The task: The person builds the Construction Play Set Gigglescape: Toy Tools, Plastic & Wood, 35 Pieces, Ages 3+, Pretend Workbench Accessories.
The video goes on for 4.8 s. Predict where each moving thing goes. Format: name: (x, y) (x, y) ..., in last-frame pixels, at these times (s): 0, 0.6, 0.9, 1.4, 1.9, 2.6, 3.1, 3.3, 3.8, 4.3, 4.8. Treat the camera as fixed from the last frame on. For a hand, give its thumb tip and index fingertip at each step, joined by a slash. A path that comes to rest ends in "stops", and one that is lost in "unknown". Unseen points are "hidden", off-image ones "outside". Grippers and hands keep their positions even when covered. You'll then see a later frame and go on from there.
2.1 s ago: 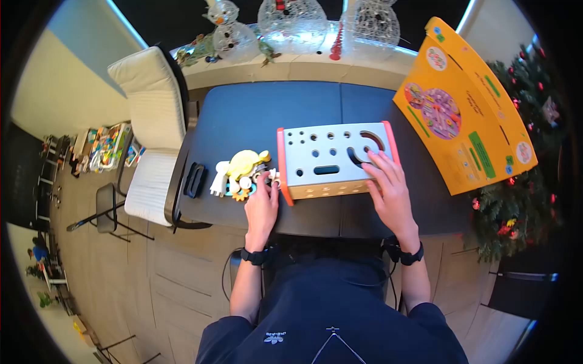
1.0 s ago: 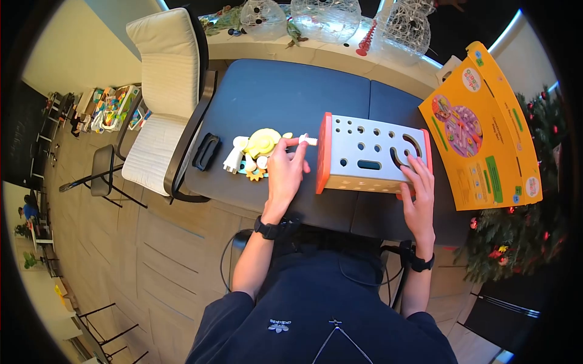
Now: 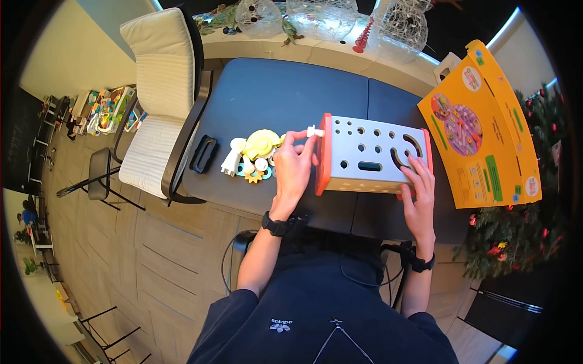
white toy bolt: (314, 132) (342, 143) (416, 167) (424, 166) (422, 164) (413, 168) (413, 166) (421, 169) (418, 168) stops
left hand: (313, 138)/(309, 137) (337, 152)/(330, 139) (409, 175)/(411, 164) (413, 174)/(421, 166) (415, 173)/(420, 155) (415, 176)/(422, 141) (416, 175)/(421, 145) (411, 168)/(420, 142) (413, 173)/(424, 136) (411, 173)/(425, 136) (410, 170)/(429, 138)
right hand: (405, 185)/(403, 168) (405, 184)/(410, 165) (428, 180)/(427, 164) (433, 175)/(429, 164) (414, 165)/(422, 156) (416, 165)/(427, 166) (415, 167)/(424, 163) (424, 170)/(426, 165) (423, 171)/(426, 170) (432, 178)/(430, 176) (419, 169)/(424, 172)

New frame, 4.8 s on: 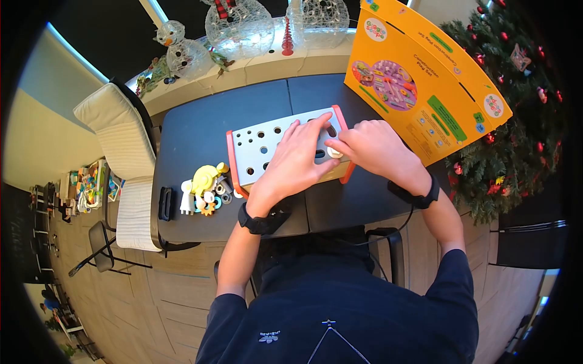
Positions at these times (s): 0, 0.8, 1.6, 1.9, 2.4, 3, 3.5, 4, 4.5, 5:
wooden toy toolbox with red ends: (290, 151) (290, 151) (289, 154) (289, 152) (308, 169) (312, 179) stops
white toy bolt: (334, 151) hidden hidden hidden hidden (350, 201) (350, 202) hidden hidden hidden
white toy nut: (238, 193) (238, 193) (238, 193) (238, 193) (242, 193) (289, 200) (336, 206) (350, 201) stops
left hand: (325, 154)/(330, 114) (310, 155)/(328, 119) (290, 214)/(302, 208) (249, 212)/(253, 208) (244, 195)/(238, 192) (303, 215)/(301, 203) (333, 214)/(328, 203) (349, 207)/(337, 195) (347, 207)/(342, 196) (345, 209)/(343, 198)
right hand: (335, 148)/(346, 148) (322, 145)/(336, 140) (320, 176)/(326, 158) (320, 162)/(334, 148) (354, 163)/(340, 171) (355, 178)/(337, 181) (357, 179)/(345, 193) (355, 182)/(341, 190) stops

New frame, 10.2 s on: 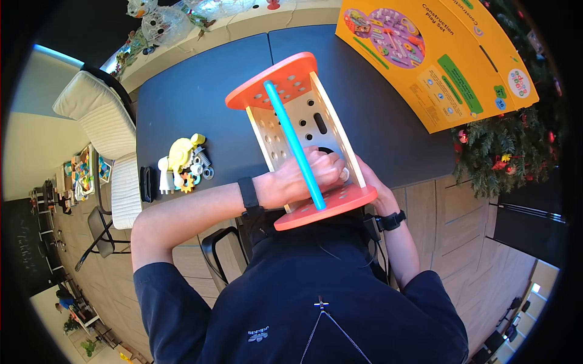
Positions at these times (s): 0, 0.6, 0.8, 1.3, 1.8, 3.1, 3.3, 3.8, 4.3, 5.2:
wooden toy toolbox with red ends: (300, 142) (301, 141) (300, 141) (301, 140) (301, 141) (306, 131) (303, 112) (261, 119) (266, 126) (271, 126)
white toy nut: (345, 173) (346, 173) (346, 174) (346, 174) (345, 175) (352, 161) (359, 146) hidden hidden hidden
gray toy bolt: (202, 156) (202, 156) (202, 156) (202, 156) (202, 156) (202, 156) (202, 156) (202, 156) (203, 154) (215, 175)
left hand: (332, 176)/(327, 172) (333, 177)/(330, 174) (331, 177)/(326, 172) (335, 180)/(333, 172) (331, 174)/(325, 171) (311, 172)/(316, 160) (269, 172)/(274, 162) (199, 183)/(195, 174) (199, 157)/(192, 152) (201, 179)/(202, 175)
right hand: (351, 149)/(332, 155) (351, 149)/(333, 156) (351, 149)/(333, 155) (350, 148)/(331, 154) (351, 149)/(332, 155) (357, 130)/(334, 135) (363, 112)/(337, 118) (306, 160)/(318, 144) (306, 158)/(312, 139) (292, 208)/(293, 201)

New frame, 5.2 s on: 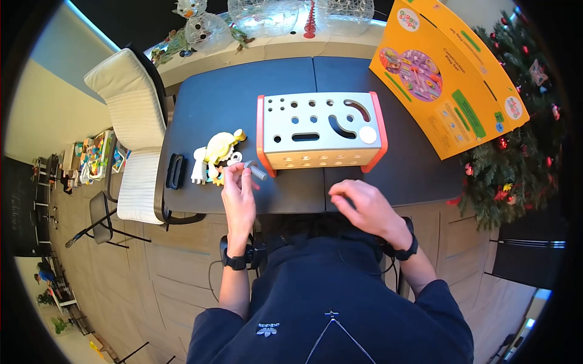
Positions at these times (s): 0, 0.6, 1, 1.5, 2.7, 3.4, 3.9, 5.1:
wooden toy toolbox with red ends: (321, 132) (321, 132) (321, 132) (321, 132) (313, 117) (322, 131) (303, 164) (305, 178)
white toy nut: hidden hidden hidden hidden hidden hidden (335, 196) (327, 213)
gray toy bolt: (255, 170) (298, 183) (335, 173) (342, 168) (341, 140) (373, 132) (332, 175) (330, 193)
left hand: (246, 169)/(245, 167) (292, 188)/(284, 185) (333, 186)/(329, 178) (333, 192)/(333, 177) (325, 191)/(330, 184) (287, 173)/(282, 153) (288, 194)/(284, 171) (249, 174)/(244, 169)
right hand: (334, 201)/(336, 194) (313, 216)/(308, 191) (335, 193)/(336, 175) (346, 183)/(344, 168) (342, 147)/(347, 117) (372, 128)/(352, 127) (347, 164)/(337, 176) (346, 180)/(346, 202)

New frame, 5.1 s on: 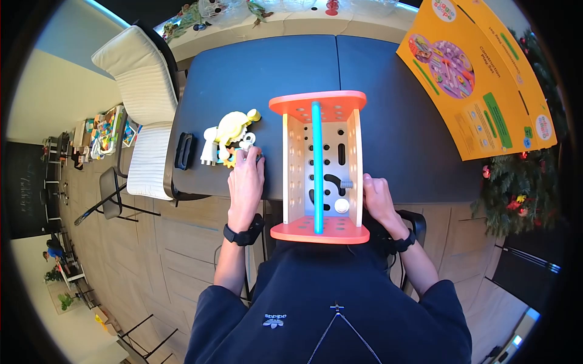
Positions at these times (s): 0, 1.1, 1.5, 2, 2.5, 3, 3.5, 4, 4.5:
wooden toy toolbox with red ends: (321, 166) (312, 173) stops
white toy nut: (342, 206) (333, 210) stops
gray toy bolt: (346, 184) (338, 190) stops
gray toy nut: (258, 156) (303, 179) (322, 189) (328, 190) stops
left hand: (261, 158)/(257, 152) (299, 187)/(299, 173) (317, 197)/(318, 185) (325, 198)/(324, 184) (325, 201)/(319, 187) (327, 198)/(322, 185) stops
right hand: (365, 172)/(362, 195) (353, 187)/(356, 184) (350, 180)/(353, 190) (340, 198)/(349, 161) stops

